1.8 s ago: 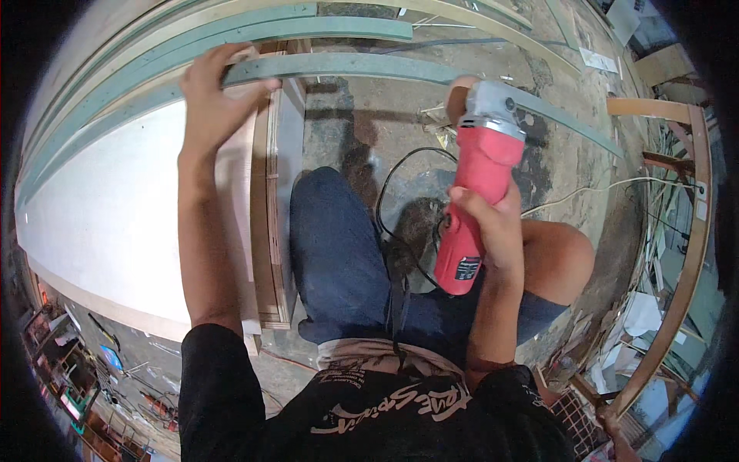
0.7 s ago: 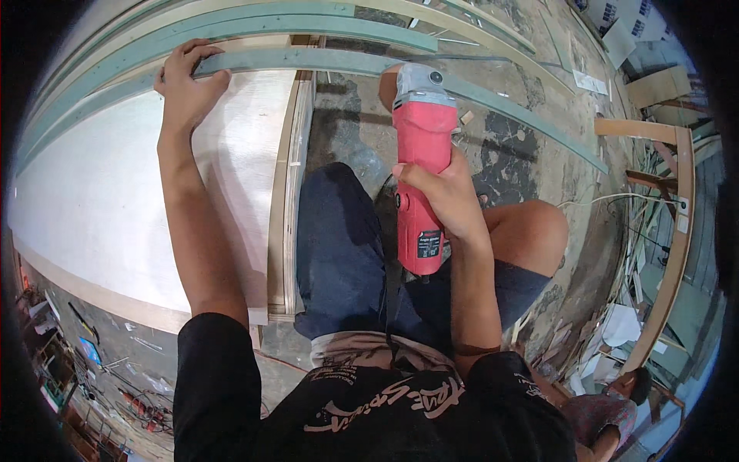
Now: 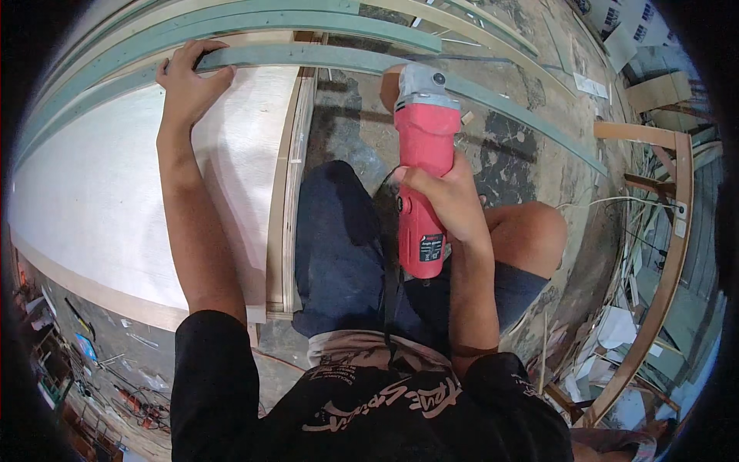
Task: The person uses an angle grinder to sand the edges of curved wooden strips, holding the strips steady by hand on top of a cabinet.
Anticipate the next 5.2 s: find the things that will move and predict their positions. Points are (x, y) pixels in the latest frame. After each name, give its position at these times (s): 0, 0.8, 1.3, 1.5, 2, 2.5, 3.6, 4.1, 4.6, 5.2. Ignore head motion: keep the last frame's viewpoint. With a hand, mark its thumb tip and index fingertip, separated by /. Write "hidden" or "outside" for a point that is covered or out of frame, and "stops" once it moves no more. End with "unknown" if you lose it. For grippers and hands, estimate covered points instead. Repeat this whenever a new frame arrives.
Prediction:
red angle grinder: (425, 162) (428, 161) (426, 160) (425, 160) (424, 160) (482, 178) (440, 163) (440, 161) (432, 163) (428, 160)
long green wooden strip: (329, 55) (328, 59) (330, 58) (329, 58) (325, 57) (354, 58) (342, 59) (336, 60) stops
left hand: (228, 65)/(223, 44) (226, 69)/(223, 49) (227, 67)/(224, 47) (227, 69)/(224, 47) (225, 70)/(221, 47) (252, 62)/(247, 40) (239, 29)/(236, 18) (192, 47)/(202, 45) stops
right hand: (399, 168)/(410, 147) (403, 166)/(415, 141) (402, 166)/(413, 139) (400, 168)/(411, 144) (400, 167)/(410, 141) (459, 180)/(465, 167) (417, 169)/(427, 151) (417, 166)/(426, 149) (409, 170)/(417, 151) (405, 169)/(415, 141)

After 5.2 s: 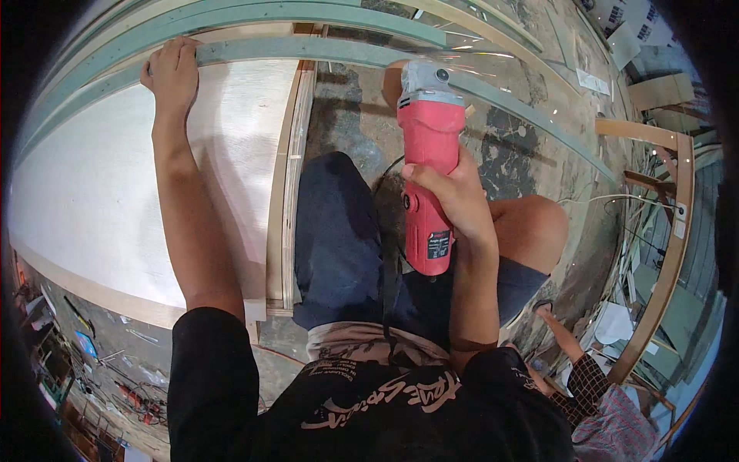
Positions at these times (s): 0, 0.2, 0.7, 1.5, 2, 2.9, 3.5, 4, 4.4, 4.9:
red angle grinder: (430, 158) (431, 157) (434, 156) (433, 156) (437, 156) (496, 183) (510, 187) (506, 191) (479, 190) (418, 184)
long green wooden strip: (331, 50) (331, 50) (329, 50) (326, 49) (326, 49) (343, 61) (327, 46) (327, 51) (337, 61) (328, 75)
left hand: (186, 43)/(196, 40) (186, 45)/(196, 42) (186, 44)/(196, 40) (186, 45)/(197, 41) (185, 45)/(195, 41) (179, 46)/(185, 44) (185, 25)/(180, 40) (200, 23)/(190, 33) (221, 34)/(215, 38) (232, 45)/(225, 48)
right hand: (406, 167)/(417, 138) (408, 165)/(418, 139) (409, 160)/(419, 146) (410, 162)/(418, 147) (415, 161)/(423, 145) (488, 177)/(486, 171) (500, 191)/(491, 184) (498, 194)/(493, 183) (460, 197)/(465, 178) (390, 206)/(404, 171)

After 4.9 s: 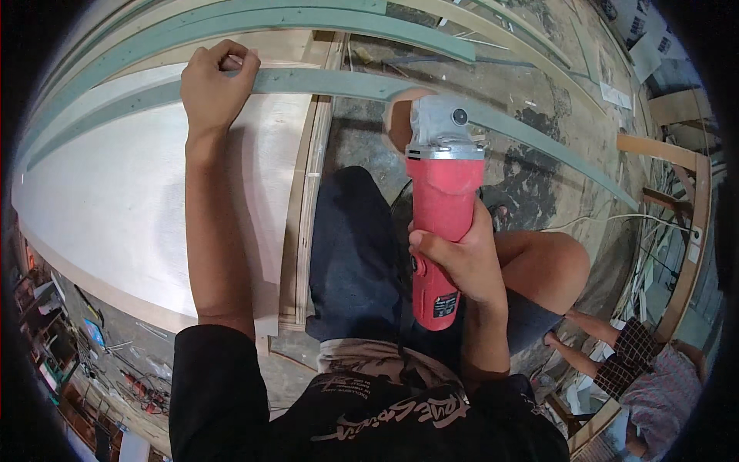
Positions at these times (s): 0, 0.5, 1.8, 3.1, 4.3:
red angle grinder: (442, 208) (431, 201) (427, 193) (434, 193) (542, 210)
left hand: (251, 49)/(244, 52) (257, 48)/(248, 53) (265, 44)/(249, 58) (261, 47)/(244, 61) (254, 73)/(252, 50)
right hand: (413, 230)/(429, 193) (403, 226)/(418, 192) (400, 219)/(413, 177) (405, 214)/(420, 184) (533, 207)/(527, 196)

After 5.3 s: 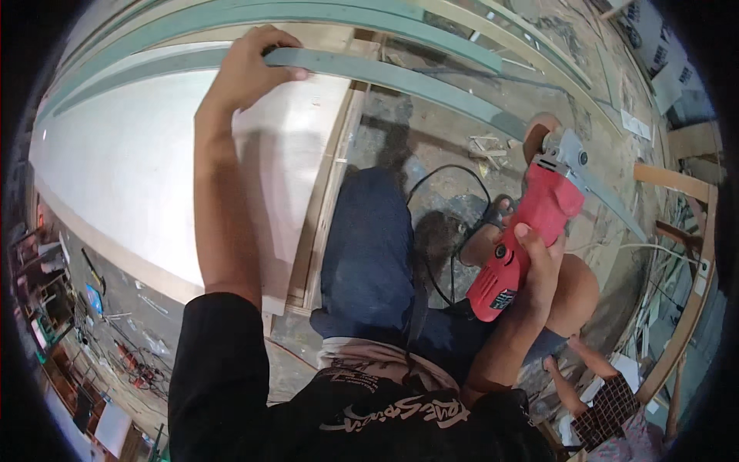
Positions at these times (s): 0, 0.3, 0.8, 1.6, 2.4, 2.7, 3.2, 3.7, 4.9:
red angle grinder: (536, 219) (521, 225) (461, 226) (471, 220) (460, 212) (505, 221) (493, 219) (466, 213) (459, 211)
long green wooden strip: (375, 72) (355, 74) (347, 89) (362, 93) (359, 98) (349, 98) (373, 102) (373, 107) (369, 111)
left hand: (297, 69)/(292, 45) (278, 72)/(275, 46) (304, 100)/(295, 71) (357, 105)/(340, 79) (356, 109)/(348, 78) (354, 111)/(345, 77) (140, 119)/(119, 153) (146, 107)/(161, 99) (147, 111)/(161, 105)
right hand: (525, 221)/(526, 205) (498, 232)/(509, 208) (434, 244)/(448, 214) (446, 232)/(458, 204) (442, 226)/(450, 206) (486, 226)/(488, 208) (475, 220)/(484, 206) (447, 217)/(456, 197) (440, 217)/(446, 198)

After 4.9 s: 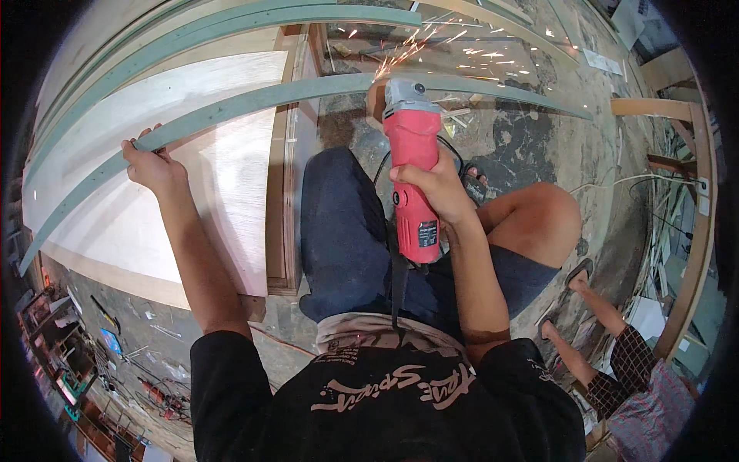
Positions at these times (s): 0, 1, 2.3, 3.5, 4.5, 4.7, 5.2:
long green wooden strip: (306, 89) (304, 89) (304, 90) (304, 92) (276, 90) (280, 85) (294, 98)
left hand: (125, 140)/(136, 134) (126, 139)/(136, 134) (124, 142)/(134, 136) (122, 145)/(133, 138) (169, 111)/(186, 104) (195, 103)/(218, 108) (275, 110)/(266, 90)
right hand: (395, 168)/(399, 151) (397, 161)/(401, 147) (400, 167)/(406, 150) (406, 165)/(411, 149) (397, 180)/(402, 162) (394, 181)/(400, 163) (387, 190)/(394, 163)

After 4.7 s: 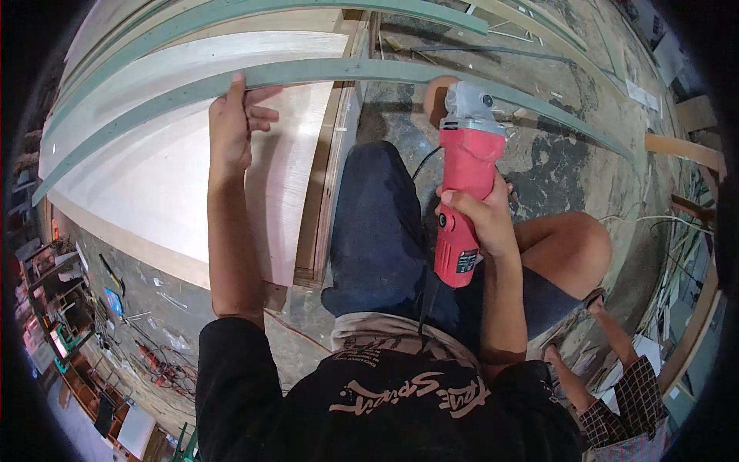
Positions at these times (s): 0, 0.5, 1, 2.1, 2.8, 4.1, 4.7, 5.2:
red angle grinder: (466, 176) (457, 179) (453, 182) (447, 182) (445, 181) (454, 177) (453, 177) (494, 171)
long green wooden strip: (335, 69) (346, 84) (356, 83) stops
left hand: (241, 73)/(264, 83) (330, 94)/(323, 71) (327, 91)/(321, 61) (314, 91)/(323, 62) stops
right hand: (445, 190)/(452, 171) (436, 197)/(445, 170) (432, 200)/(441, 175) (428, 199)/(435, 174) (426, 198)/(432, 173) (434, 191)/(440, 170) (432, 192)/(440, 169) (473, 178)/(481, 162)

